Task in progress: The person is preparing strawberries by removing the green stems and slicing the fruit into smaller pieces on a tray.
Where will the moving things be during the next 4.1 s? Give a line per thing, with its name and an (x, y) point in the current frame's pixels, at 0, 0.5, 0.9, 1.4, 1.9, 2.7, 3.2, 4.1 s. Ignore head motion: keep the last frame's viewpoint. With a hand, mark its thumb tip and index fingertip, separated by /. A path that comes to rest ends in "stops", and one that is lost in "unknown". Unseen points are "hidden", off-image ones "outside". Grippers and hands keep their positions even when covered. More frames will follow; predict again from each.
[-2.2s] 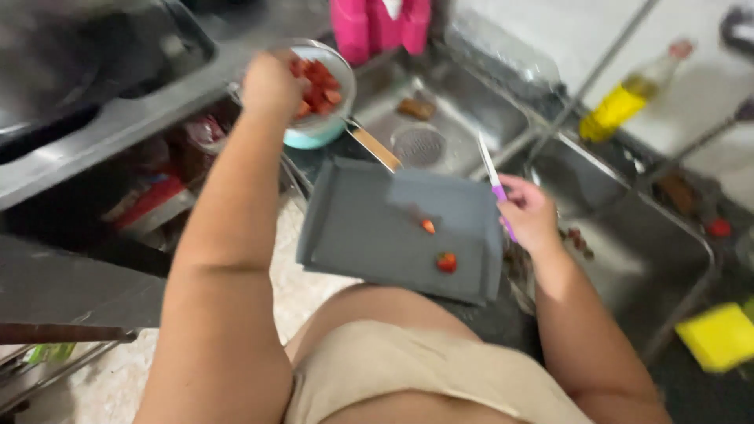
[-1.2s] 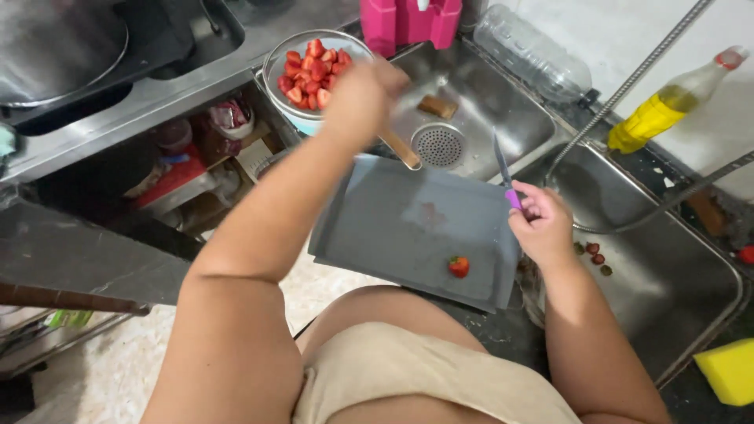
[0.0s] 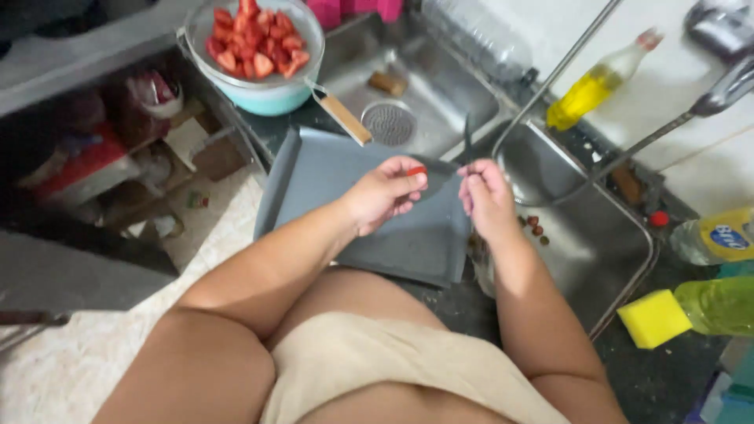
purple-handled knife: (468, 153) (448, 184) (447, 189) (443, 191) (448, 184) (457, 172) (457, 178) (541, 216)
whole strawberry: (416, 172) (436, 187) (434, 193) (438, 194) (439, 190) (451, 183) (446, 186) (408, 204)
left hand: (425, 177)/(423, 169) (436, 171)/(439, 172) (434, 179)/(440, 174) (433, 182)/(439, 185) (434, 177)/(433, 185) (447, 188)/(446, 178) (449, 193)/(443, 177) (406, 214)/(413, 193)
right hand: (471, 179)/(461, 174) (433, 199)/(452, 185) (436, 199)/(457, 195) (432, 203)/(461, 205) (440, 199)/(461, 191) (449, 199)/(465, 184) (448, 198)/(458, 194) (545, 215)/(551, 241)

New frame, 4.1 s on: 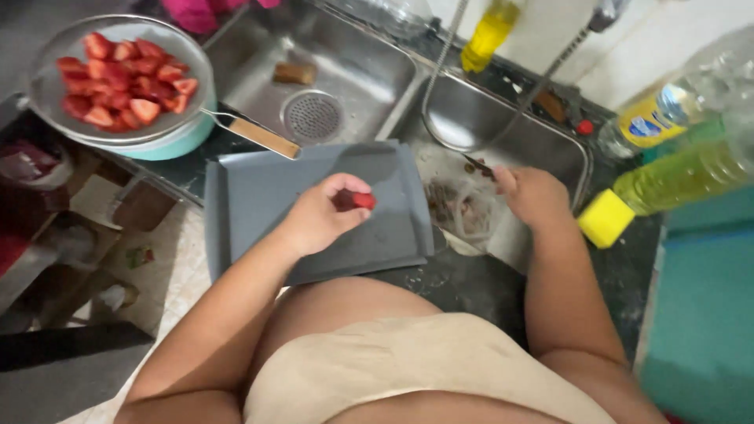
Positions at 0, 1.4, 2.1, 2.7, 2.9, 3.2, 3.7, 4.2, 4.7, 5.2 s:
purple-handled knife: (489, 171) (357, 211) (353, 210) (351, 215) (353, 215) (355, 219) (356, 225) (355, 223) (353, 226) (469, 156)
whole strawberry: (363, 201) (329, 202) (332, 200) (331, 200) (330, 201) (331, 199) (334, 201) (338, 201) (335, 202) hidden
left hand: (365, 213)/(364, 189) (335, 208)/(326, 198) (335, 210)/(325, 200) (336, 210)/(325, 199) (335, 211)/(324, 203) (336, 210)/(325, 203) (339, 210)/(326, 202) (342, 209)/(330, 204) (344, 213)/(331, 204) (345, 216)/(348, 197)
right hand: (492, 169)/(504, 190) (390, 238)/(361, 214) (384, 237)/(356, 213) (376, 237)/(347, 213) (383, 240)/(355, 217) (381, 240)/(352, 218) (377, 240)/(349, 221) (381, 243)/(352, 223) (375, 243)/(345, 221) (469, 162)/(466, 133)

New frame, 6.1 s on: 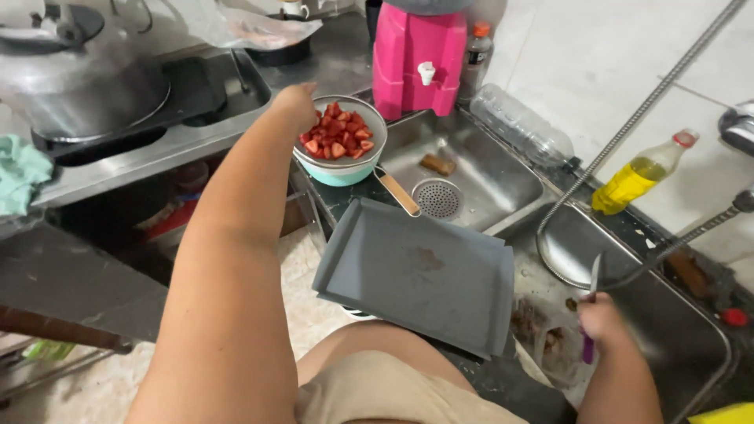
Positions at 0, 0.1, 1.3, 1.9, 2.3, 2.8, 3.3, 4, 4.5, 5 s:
purple-handled knife: (591, 304) (589, 300) (630, 286) (561, 240) (430, 260) (425, 259) stops
clear plastic bag of scraps: (548, 342) (548, 342) (566, 304) (550, 299) (536, 301) (541, 297) (532, 298) (537, 305) (546, 311) (543, 317)
left hand: (310, 117)/(314, 88) (308, 119)/(313, 91) (528, 303)/(524, 299) (554, 259)/(548, 265) (428, 276)/(427, 285) (424, 276)/(426, 283) stops
right hand: (580, 305)/(578, 303) (576, 306)/(578, 307) (610, 300)/(618, 298) (566, 271)/(563, 267) (531, 292)/(535, 278) (547, 305)/(543, 292) (529, 306)/(523, 299) (544, 322)/(550, 318) (571, 316)/(567, 314) (582, 309)/(573, 300)

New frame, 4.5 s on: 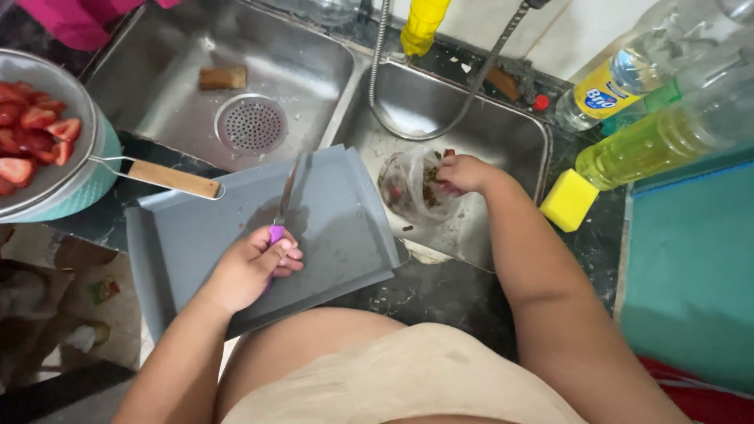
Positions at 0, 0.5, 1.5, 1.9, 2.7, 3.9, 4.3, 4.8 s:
purple-handled knife: (278, 224) (274, 221) (272, 219) (273, 217) (421, 139) (410, 166) (403, 162) (404, 162)
small strawberry with green stem: (449, 154) (444, 167) (436, 158) (426, 155) (418, 123) (385, 168) (392, 170) (397, 167)
left hand: (286, 241)/(295, 243) (284, 239)/(291, 240) (283, 236)/(291, 239) (283, 233)/(292, 238) (414, 168)/(389, 157) (388, 180)/(381, 157) (400, 180)/(389, 162) (407, 181)/(392, 163)
right hand: (439, 176)/(435, 173) (445, 166)/(435, 160) (441, 165)/(421, 150) (431, 160)/(418, 147) (427, 130)/(414, 117) (394, 181)/(405, 161) (399, 183)/(416, 169) (402, 176)/(417, 176)

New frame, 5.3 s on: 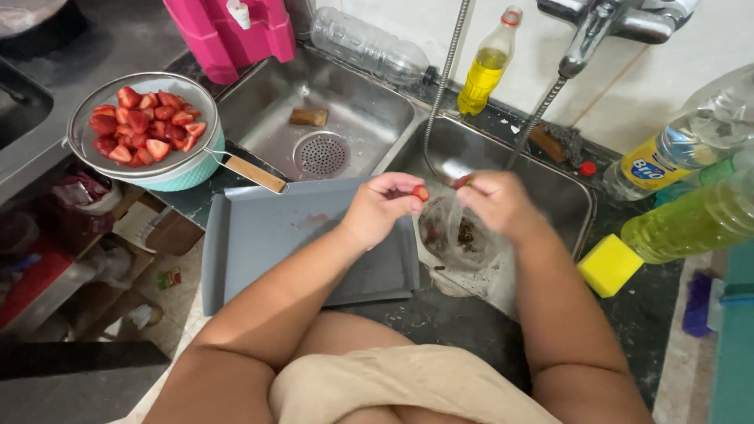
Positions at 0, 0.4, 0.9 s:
purple-handled knife: (462, 181) (495, 173) (409, 209)
small strawberry with green stem: (421, 193) (384, 208) (324, 238)
left hand: (428, 203)/(422, 181) (392, 220)/(391, 202) (329, 251)/(326, 225)
right hand: (456, 191)/(474, 206) (478, 188)/(499, 192) (423, 220)/(408, 188)

